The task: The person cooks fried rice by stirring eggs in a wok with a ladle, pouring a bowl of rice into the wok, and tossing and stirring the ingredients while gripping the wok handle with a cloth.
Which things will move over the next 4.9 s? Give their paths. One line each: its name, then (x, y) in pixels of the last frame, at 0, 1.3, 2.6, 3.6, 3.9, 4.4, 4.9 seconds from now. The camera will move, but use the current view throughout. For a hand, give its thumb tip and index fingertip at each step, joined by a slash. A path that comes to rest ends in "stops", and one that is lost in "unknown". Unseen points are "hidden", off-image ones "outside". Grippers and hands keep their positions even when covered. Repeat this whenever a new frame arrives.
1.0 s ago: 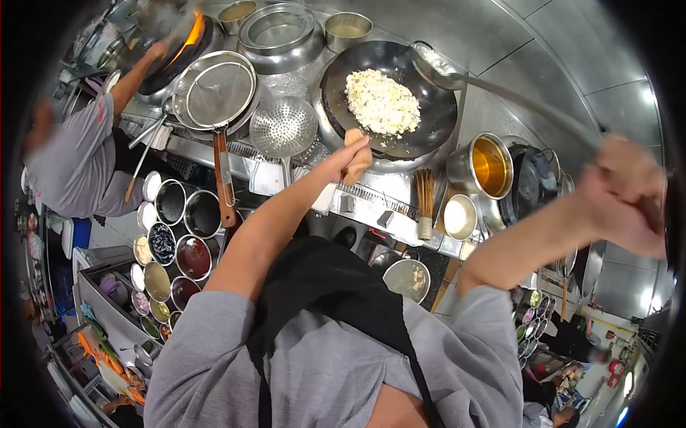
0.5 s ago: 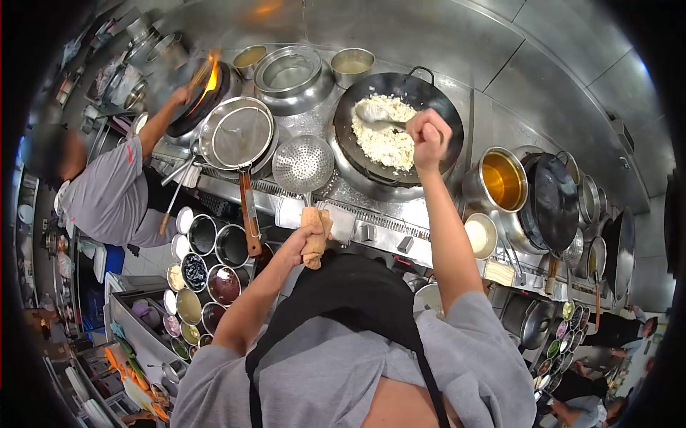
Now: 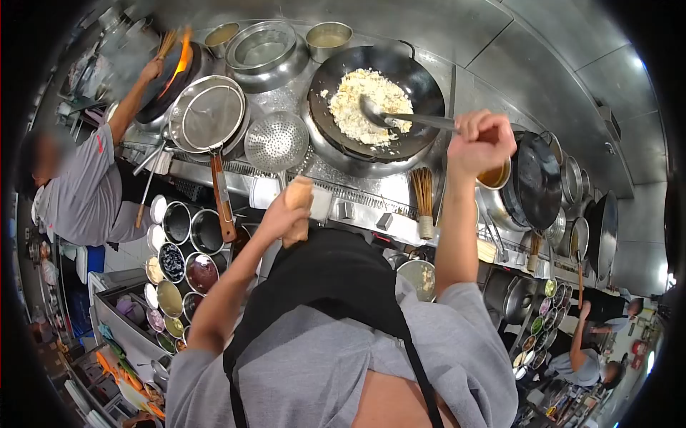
black wok: (376, 104) (342, 107) (361, 118) (360, 99) stops
long-handled metal ladle: (405, 118) (353, 88) (361, 114) (411, 76) (390, 95) (394, 123) (398, 118)
folded tan cloth: (297, 210) (360, 159) (334, 201) (341, 162) (303, 190) (277, 208) (298, 189)
left hand: (306, 212)/(299, 191) (352, 168)/(354, 150) (341, 196)/(344, 196) (347, 146)/(353, 157) (309, 172)/(323, 176) (282, 195)/(292, 195) (301, 170)/(309, 174)
right hand: (509, 129)/(484, 133) (394, 58)/(391, 69) (385, 113)/(390, 126) (648, 165)/(586, 142) (514, 68)/(489, 82) (496, 121)/(489, 133) (485, 127)/(471, 129)

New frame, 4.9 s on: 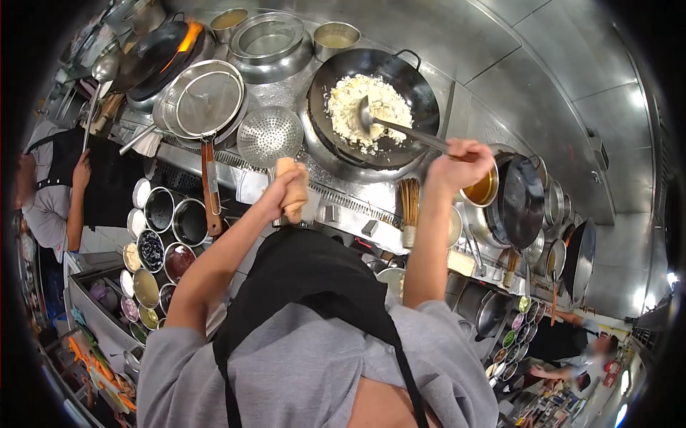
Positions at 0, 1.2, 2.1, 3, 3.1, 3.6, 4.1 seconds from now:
long-handled metal ladle: (405, 131) (401, 109) (397, 118) (374, 161) (373, 174) (383, 161) (404, 167)
folded tan cloth: (292, 188) (346, 177) (324, 185) (239, 344) (239, 372) (230, 425) (247, 417)
metal bowl of white rice: hidden hidden hidden outside outside outside (221, 410)
left hand: (296, 169)/(303, 174) (352, 169)/(355, 171) (332, 168)/(343, 180) (235, 339)/(233, 326) (230, 369)/(228, 363) outside/(221, 426) (235, 416)/(235, 413)
right hand: (488, 151)/(474, 151) (449, 61)/(453, 70) (468, 118)/(447, 123) (396, 168)/(390, 164) (404, 187)/(397, 179) (374, 185)/(377, 191) (399, 222)/(401, 219)

